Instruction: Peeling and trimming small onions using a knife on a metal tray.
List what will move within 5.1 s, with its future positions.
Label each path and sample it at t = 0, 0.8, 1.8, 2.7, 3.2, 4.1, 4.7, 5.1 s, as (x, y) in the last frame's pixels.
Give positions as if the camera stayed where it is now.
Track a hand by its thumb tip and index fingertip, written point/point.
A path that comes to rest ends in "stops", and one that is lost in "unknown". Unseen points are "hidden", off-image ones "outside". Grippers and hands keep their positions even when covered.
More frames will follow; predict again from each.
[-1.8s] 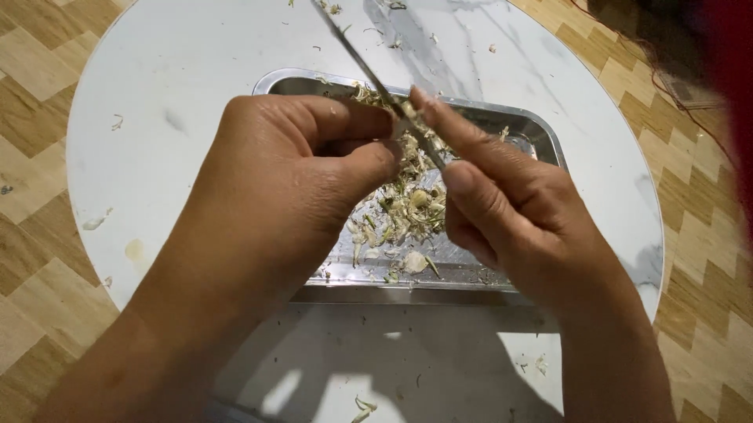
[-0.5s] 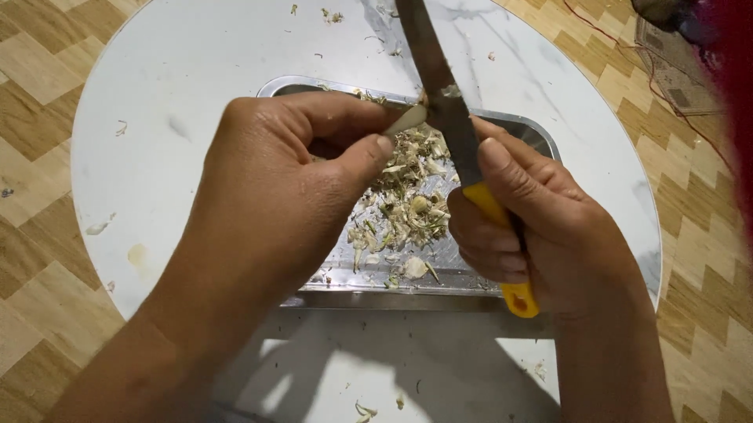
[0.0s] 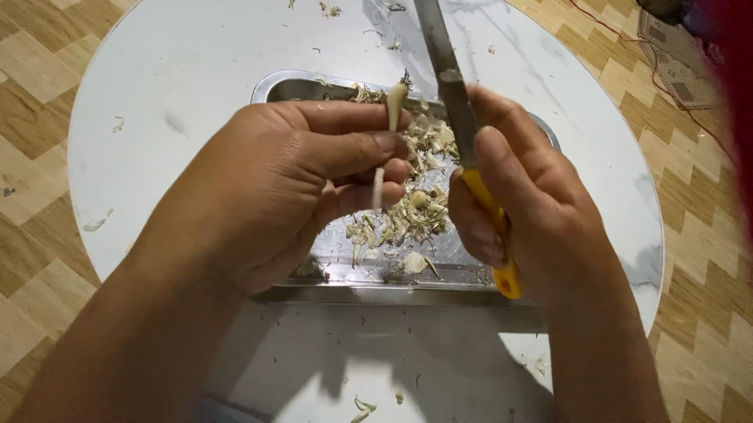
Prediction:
knife with yellow handle: (461, 127) (449, 132) (428, 133) (446, 142) (453, 137) (446, 129) (457, 129) (457, 130)
small onion with straight stem: (394, 110) (402, 102) (407, 113) (398, 119) (400, 116) (412, 102) (416, 94) (418, 101)
left hand: (400, 140)/(412, 131) (388, 133)/(414, 118) (403, 149)/(415, 133) (393, 151)/(379, 169) (395, 147)/(412, 127) (399, 142)/(424, 141) (421, 122)/(444, 113) (430, 117)/(437, 130)
right hand: (480, 144)/(442, 95) (476, 155)/(444, 74) (461, 170)/(431, 84) (463, 156)/(433, 102) (466, 156)/(432, 110) (475, 165)/(436, 93) (482, 158)/(438, 81) (485, 160)/(442, 88)

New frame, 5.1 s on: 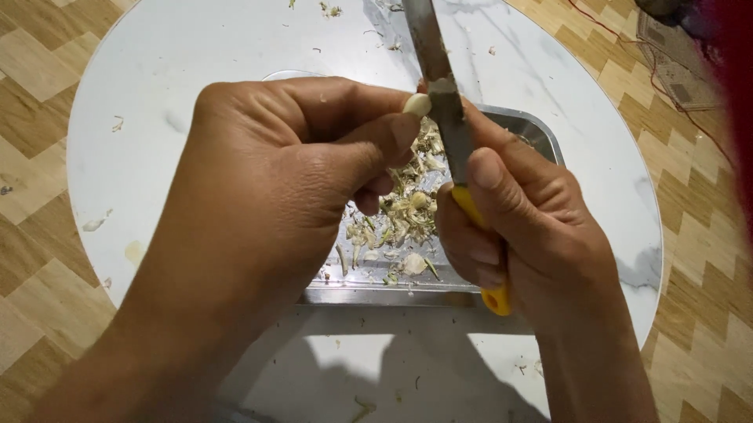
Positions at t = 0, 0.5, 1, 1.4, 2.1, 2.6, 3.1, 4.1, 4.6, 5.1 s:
knife with yellow handle: (455, 136) (437, 146) (462, 144) (422, 139) (456, 127) (487, 107) (462, 118) (446, 145) (458, 132) (452, 140)
small onion with straight stem: (415, 107) (408, 134) (363, 84) (396, 94) (402, 81) (374, 85) (407, 91) (402, 134) (402, 117) (410, 132)
left hand: (428, 123)/(435, 136) (385, 164)/(415, 171) (356, 100)/(371, 85) (388, 138)/(398, 158) (402, 110)/(408, 68) (382, 89)/(367, 77) (388, 119)/(371, 104) (405, 148)/(415, 134) (393, 132)/(404, 138) (409, 148)/(417, 150)
right hand: (483, 167)/(441, 94) (461, 175)/(420, 128) (467, 155)/(465, 191) (448, 158)/(411, 68) (489, 147)/(417, 95) (513, 114)/(433, 78) (487, 131)/(419, 104) (468, 161)/(435, 190) (484, 149)/(418, 137) (478, 159)/(423, 113)

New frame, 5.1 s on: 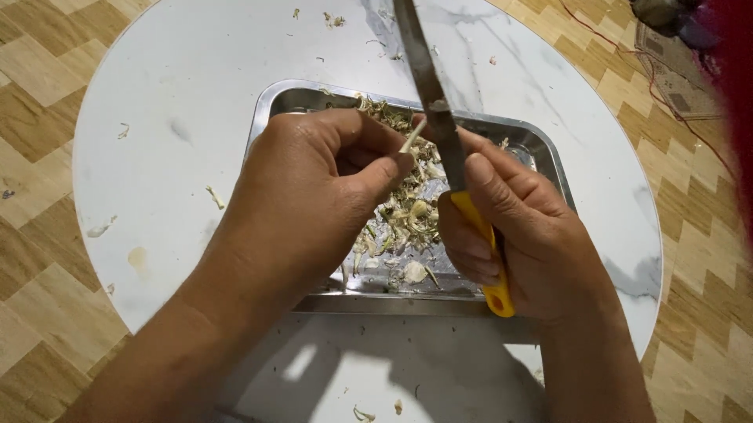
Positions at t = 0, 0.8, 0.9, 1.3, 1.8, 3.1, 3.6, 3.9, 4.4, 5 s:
knife with yellow handle: (451, 150) (447, 155) (447, 154) (452, 148) (437, 160) (479, 140) (450, 159) (467, 148) (457, 175) (443, 178)
small onion with straight stem: (409, 142) (409, 157) (411, 156) (412, 149) (424, 152) (425, 150) (416, 166) (431, 163) (412, 157) (424, 169)
left hand: (409, 158)/(416, 160) (414, 172)/(420, 170) (407, 175)/(415, 175) (397, 156)/(415, 175) (424, 169)/(424, 166) (409, 161)/(422, 176) (413, 154)/(417, 171) (424, 174)/(428, 180) (404, 164)/(415, 171) (422, 179)/(430, 191)
right hand: (476, 170)/(423, 123) (470, 176)/(411, 139) (474, 174)/(412, 143) (480, 173)/(429, 144) (465, 185)/(417, 129) (509, 162)/(445, 133) (481, 184)/(415, 148) (487, 163)/(430, 155) (467, 176)/(446, 123) (468, 196)/(427, 143)

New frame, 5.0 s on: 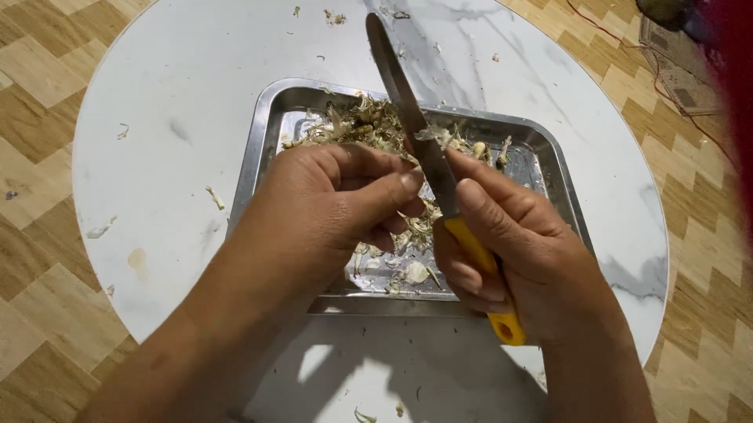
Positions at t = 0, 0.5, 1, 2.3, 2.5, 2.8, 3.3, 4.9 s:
knife with yellow handle: (441, 179) (523, 139) (485, 167) (355, 281) (266, 295) (269, 302) (249, 313) (261, 265)
small onion with straight stem: (421, 169) (408, 160) (440, 163) (200, 189) (189, 258) (202, 252) (191, 254) hidden
left hand: (420, 179)/(427, 191) (403, 168)/(399, 180) (389, 129)/(362, 194) (191, 196)/(187, 177) (193, 254)/(190, 239) (192, 260)/(198, 251) (177, 261)/(184, 260) unknown
right hand: (466, 197)/(424, 142) (546, 152)/(484, 108) (510, 182)/(441, 145) (363, 330)/(325, 240) outside/(250, 252) (306, 405)/(244, 275) (274, 422)/(220, 289) (306, 406)/(271, 263)

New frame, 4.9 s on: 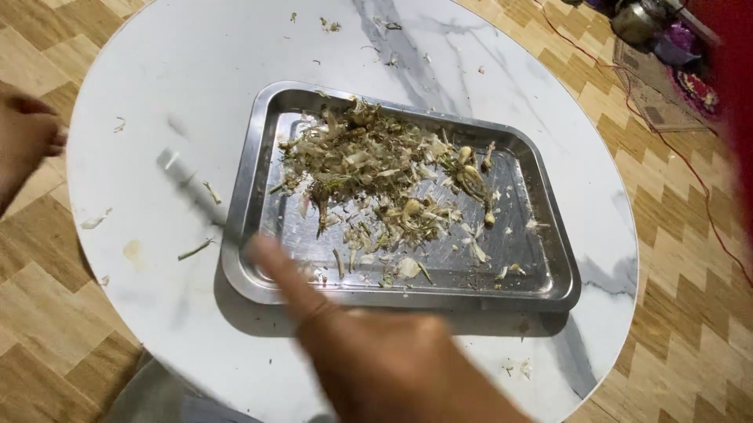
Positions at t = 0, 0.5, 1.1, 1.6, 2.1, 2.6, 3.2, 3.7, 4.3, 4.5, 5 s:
knife with yellow handle: (256, 250) (553, 193) (476, 178) (502, 210) (511, 205) (466, 197) (538, 170) (497, 172) (495, 168) (482, 175) (488, 152)
small onion with curved green stem: hidden hidden hidden hidden hidden hidden (435, 194) (435, 194) (435, 194) (433, 199) (446, 163)
pile of onion peels and trimmings: (365, 167) (365, 167) (399, 191) (404, 193) (414, 196) (421, 193) (428, 198) (418, 214) (427, 224) (421, 225) (421, 225)
right hand: (297, 386)/(267, 248) (531, 214)/(515, 187) (454, 187)/(442, 142) (481, 228)/(462, 189) (497, 221)/(477, 183) (438, 217)/(445, 154) (506, 192)/(498, 197) (472, 194)/(472, 193) (466, 192)/(463, 190) (461, 203)/(467, 201) (450, 180)/(444, 185)

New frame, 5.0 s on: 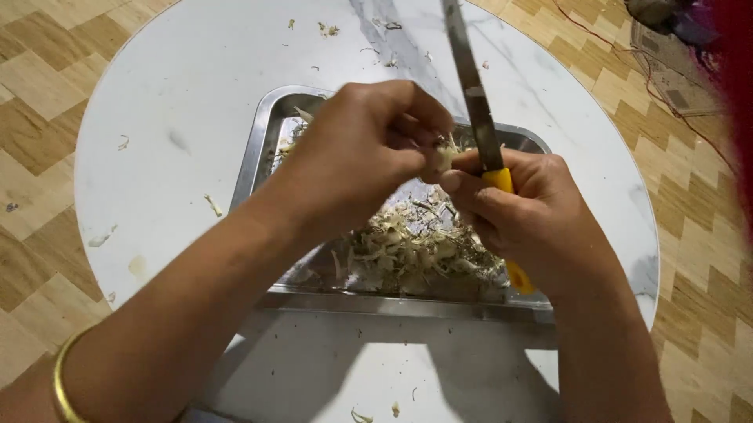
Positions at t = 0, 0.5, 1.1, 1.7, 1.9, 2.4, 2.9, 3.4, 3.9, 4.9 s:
knife with yellow handle: (487, 146) (513, 139) (481, 143) (509, 131) (519, 128) (500, 131) (497, 136) (496, 139) (510, 135) (449, 141)
small onion with curved green stem: (442, 159) (447, 148) (432, 144) (437, 166) (442, 168) (430, 173) (425, 173) (424, 170) (431, 166) (412, 101)
left hand: (434, 159)/(447, 136) (425, 140)/(421, 161) (429, 139)/(433, 141) (437, 176)/(419, 156) (404, 130)/(394, 142) (407, 121)/(398, 132) (404, 116)/(381, 175) (433, 181)/(420, 215) (429, 175)/(436, 140) (413, 108)/(424, 115)
right hand: (448, 176)/(443, 181) (449, 171)/(455, 175) (436, 168)/(434, 175) (450, 164)/(449, 163) (462, 156)/(465, 159) (447, 162)/(455, 166) (441, 165)/(449, 169) (443, 173)/(442, 168) (446, 167)/(460, 178) (457, 152)/(433, 90)

